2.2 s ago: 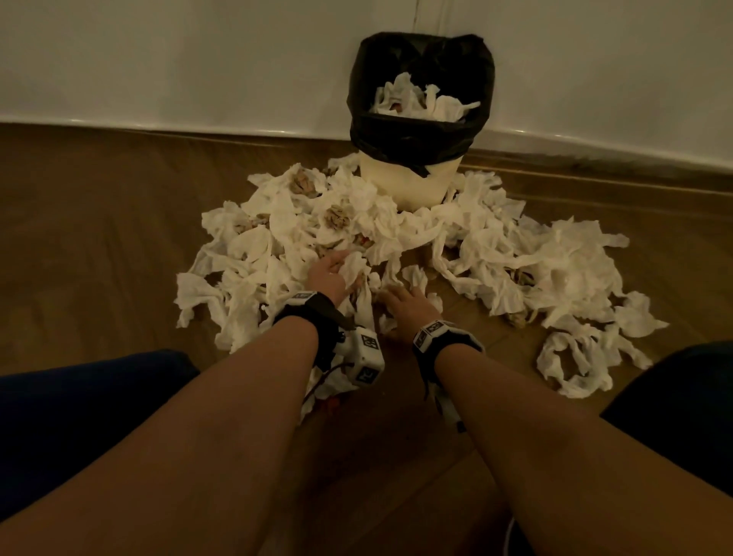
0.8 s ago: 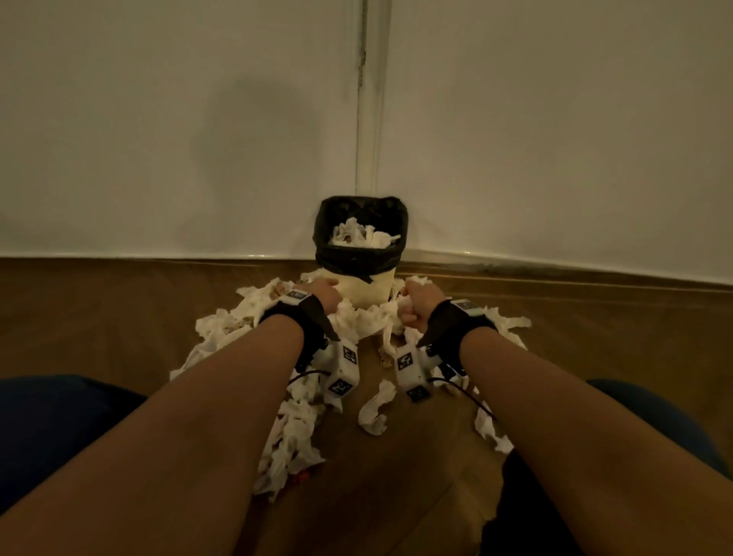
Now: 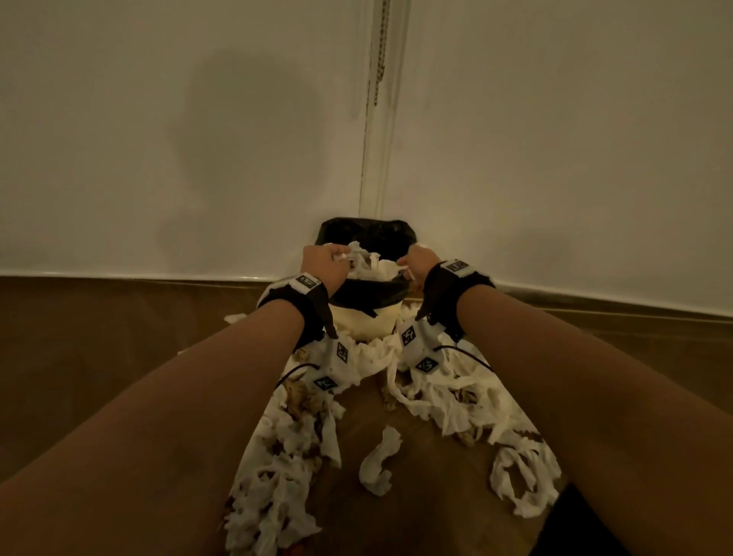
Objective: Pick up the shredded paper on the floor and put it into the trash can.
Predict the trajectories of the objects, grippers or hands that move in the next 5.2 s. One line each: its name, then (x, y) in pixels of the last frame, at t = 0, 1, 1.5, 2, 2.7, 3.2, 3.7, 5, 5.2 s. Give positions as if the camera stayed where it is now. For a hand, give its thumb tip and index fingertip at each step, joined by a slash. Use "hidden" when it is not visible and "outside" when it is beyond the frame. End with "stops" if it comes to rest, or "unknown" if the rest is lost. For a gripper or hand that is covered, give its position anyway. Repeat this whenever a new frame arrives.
curved white paper strip: (378, 462) (378, 462) (378, 462) (391, 461) (386, 463) hidden hidden (359, 258) (352, 254)
crumpled brownish paper wad: (467, 437) (467, 437) hidden hidden hidden (446, 447) (427, 379) (411, 256) (397, 260)
left hand: (342, 258)/(348, 249) (343, 304)/(348, 290) (376, 471)/(387, 432) (384, 478)/(389, 457) (380, 459)/(389, 450) (388, 427)/(379, 430) (380, 360)/(385, 371) (351, 261)/(356, 249) (351, 274)/(350, 266)
right hand: (405, 261)/(404, 264) (415, 279)/(428, 258) (447, 384)/(444, 375) (444, 436)/(440, 426) (459, 445)/(477, 437) (450, 436)/(453, 444) (436, 374)/(430, 371) (406, 255)/(415, 245) (393, 263)/(395, 248)

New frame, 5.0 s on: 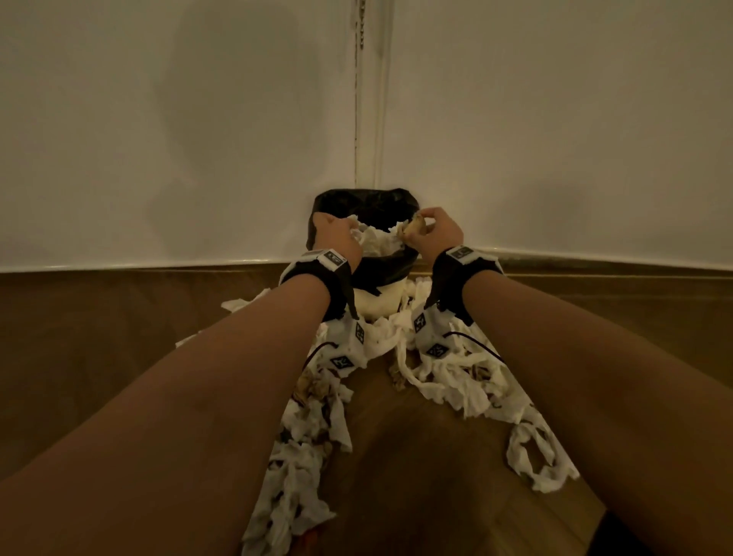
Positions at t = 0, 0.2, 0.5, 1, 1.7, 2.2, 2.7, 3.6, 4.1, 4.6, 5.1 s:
crumpled brownish paper wad: (413, 227) (398, 233) (377, 242) hidden hidden hidden hidden hidden hidden hidden hidden
handful of white shredded paper: hidden hidden hidden hidden hidden hidden (240, 487) (249, 481) (227, 500) (266, 440) (303, 382)
small white paper wad: hidden hidden hidden hidden hidden hidden (309, 451) (322, 429) (348, 426) (344, 431) (379, 408)
left hand: (348, 237)/(353, 223) (349, 251)/(348, 242) (364, 253)/(351, 244) (361, 249)/(356, 244) (333, 321)/(338, 298) (269, 447)/(274, 435) (271, 491)/(251, 475) (252, 487)/(251, 466) (229, 494)/(222, 500) unknown
right hand: (408, 227)/(417, 215) (394, 236)/(395, 220) (374, 233)/(381, 232) (370, 246)/(374, 246) (392, 322)/(382, 312) (340, 419)/(336, 417) (299, 470)/(306, 436) (330, 444)/(316, 425) (341, 421)/(342, 423) (354, 433)/(335, 424) (362, 393)/(359, 400)

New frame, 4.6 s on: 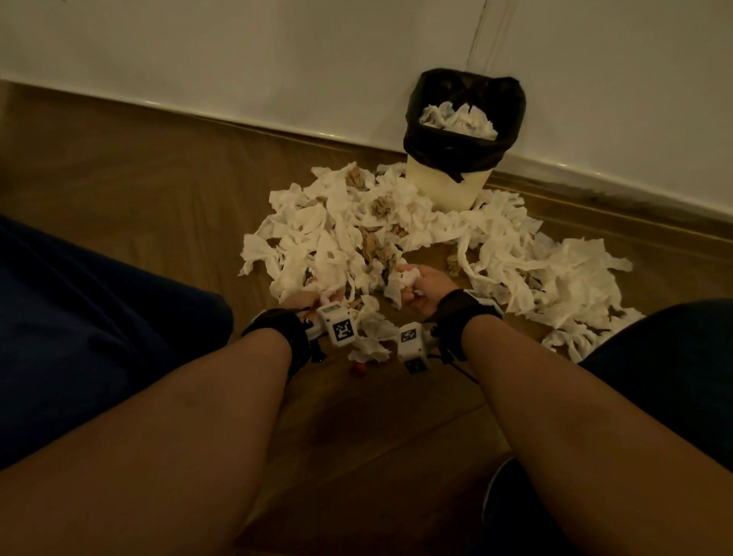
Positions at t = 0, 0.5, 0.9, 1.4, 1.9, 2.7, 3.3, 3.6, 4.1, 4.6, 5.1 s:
handful of white shredded paper: (344, 261) (384, 222) (418, 189) (473, 76) (462, 104) (452, 117) (452, 117) (452, 117) hidden hidden hidden
small white paper wad: (402, 283) (441, 265) (504, 180) (578, 124) (505, 113) (479, 125) (479, 125) (479, 125) hidden hidden hidden
crumpled white paper scrap: hidden hidden (372, 341) (372, 341) (372, 341) (372, 341) (372, 341) (372, 341) (373, 334) (370, 333) (354, 318)
flat white paper scrap: hidden hidden hidden (392, 331) (392, 331) (392, 331) (392, 331) (392, 331) (392, 331) (389, 326) (379, 309)
right hand: (411, 285)/(397, 273) (432, 245)/(427, 250) (507, 175)/(500, 172) (558, 115)/(576, 112) (502, 124)/(503, 117) (494, 138)/(494, 117) (439, 305)/(436, 310) (418, 346)/(419, 347) (401, 361)/(406, 354) (401, 353)/(406, 352) (421, 348)/(415, 343)

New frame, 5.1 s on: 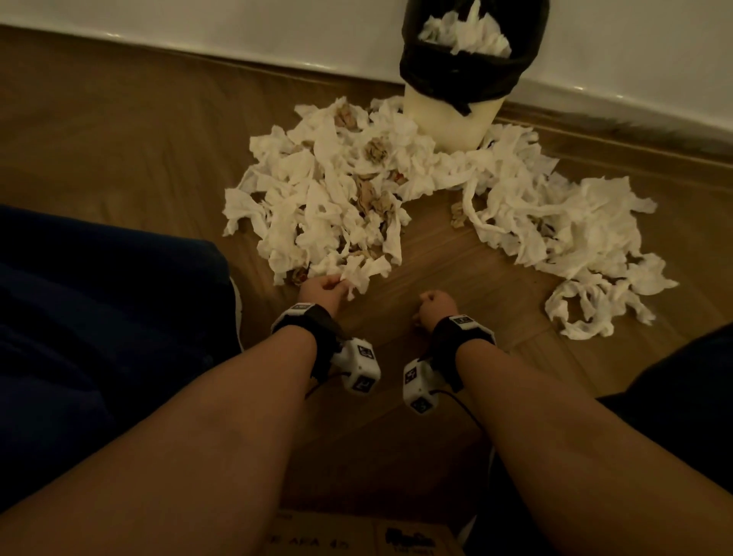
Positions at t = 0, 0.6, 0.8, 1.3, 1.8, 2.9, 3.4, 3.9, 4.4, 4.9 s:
crumpled white paper scrap: (348, 279) (340, 270) (344, 248) (443, 13) outside (468, 13) (482, 34) stops
flat white paper scrap: (374, 267) (394, 285) (394, 285) (394, 285) (394, 285) (394, 285) (394, 285) (394, 285) (394, 285) hidden
left hand: (348, 281)/(339, 276) (327, 261)/(328, 264) (350, 225)/(343, 231) (445, 21)/(457, 44) outside/(432, 6) (464, 33)/(446, 26) (435, 58)/(442, 30) (372, 266)/(374, 248) (360, 287)/(374, 254) (373, 280)/(368, 265)
right hand: (420, 306)/(415, 301) (436, 261)/(424, 259) (449, 216)/(443, 224) (552, 23)/(550, 58) (537, 20)/(537, 39) (522, 41)/(513, 56) (505, 78)/(518, 66) (419, 239)/(421, 235) (382, 285)/(400, 262) (392, 278)/(393, 281)

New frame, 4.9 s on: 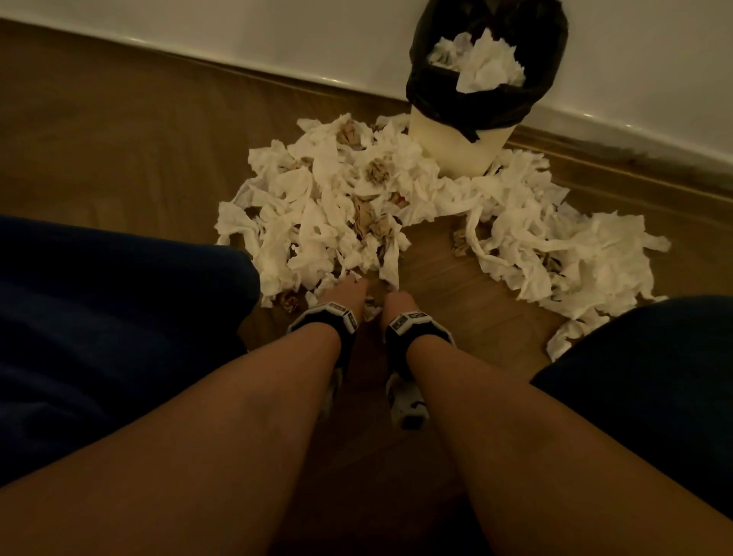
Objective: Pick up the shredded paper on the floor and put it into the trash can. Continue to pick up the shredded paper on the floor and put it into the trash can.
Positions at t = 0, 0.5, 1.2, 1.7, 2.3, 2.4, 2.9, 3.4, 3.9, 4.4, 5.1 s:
flat white paper scrap: hidden hidden (602, 19) outside (504, 39) (503, 36) (495, 62) hidden hidden hidden hidden
white and brown paper wad: (369, 307) (391, 248) outside outside (484, 10) (478, 30) (472, 54) hidden hidden hidden hidden
white paper with dark brown scrap: hidden hidden hidden hidden hidden hidden hidden hidden hidden (283, 301) (272, 281)
left hand: (363, 307)/(360, 289) (368, 279)/(365, 266) (522, 5)/outside outside (475, 29)/outside (472, 42)/(474, 14) (467, 78)/(467, 52) (455, 79)/(449, 93) (442, 62)/(448, 43) (366, 88)/(376, 87) (285, 286)/(275, 288)
right hand: (383, 306)/(385, 308) (393, 294)/(403, 298) (589, 18)/(603, 4) outside (493, 87)/(485, 76) (480, 91)/(473, 80) (455, 113)/(474, 84) (454, 104)/(467, 86) (469, 94)/(493, 49) (444, 139)/(438, 146) (336, 299)/(354, 290)

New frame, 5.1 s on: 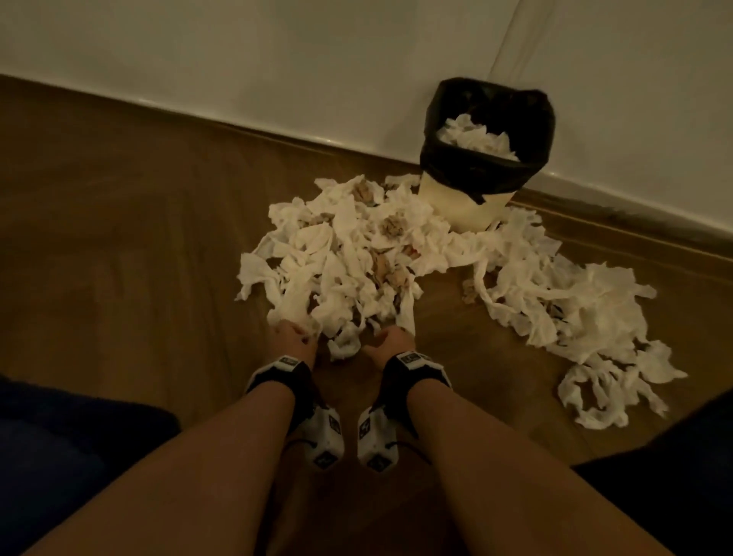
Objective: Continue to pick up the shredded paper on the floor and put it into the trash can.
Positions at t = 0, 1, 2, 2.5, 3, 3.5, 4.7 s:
white paper with dark brown scrap: (305, 330) (298, 337) (368, 291) (430, 168) (520, 99) (498, 127) (470, 139)
twisted white paper strip: (346, 342) (356, 340) (448, 298) (513, 180) (561, 111) (527, 112) (495, 130)
small white paper scrap: hidden hidden (341, 320) (309, 394) stops
left hand: (312, 333)/(300, 336) (309, 346)/(299, 337) (366, 292)/(360, 280) (415, 186)/(412, 169) (508, 117)/(502, 99) (491, 128)/(487, 111) (331, 386)/(318, 349)
right hand: (361, 346)/(377, 337) (358, 343)/(366, 346) (450, 296)/(457, 289) (512, 182)/(518, 175) (565, 122)/(562, 122) (544, 127)/(540, 117) (357, 275)/(347, 275)

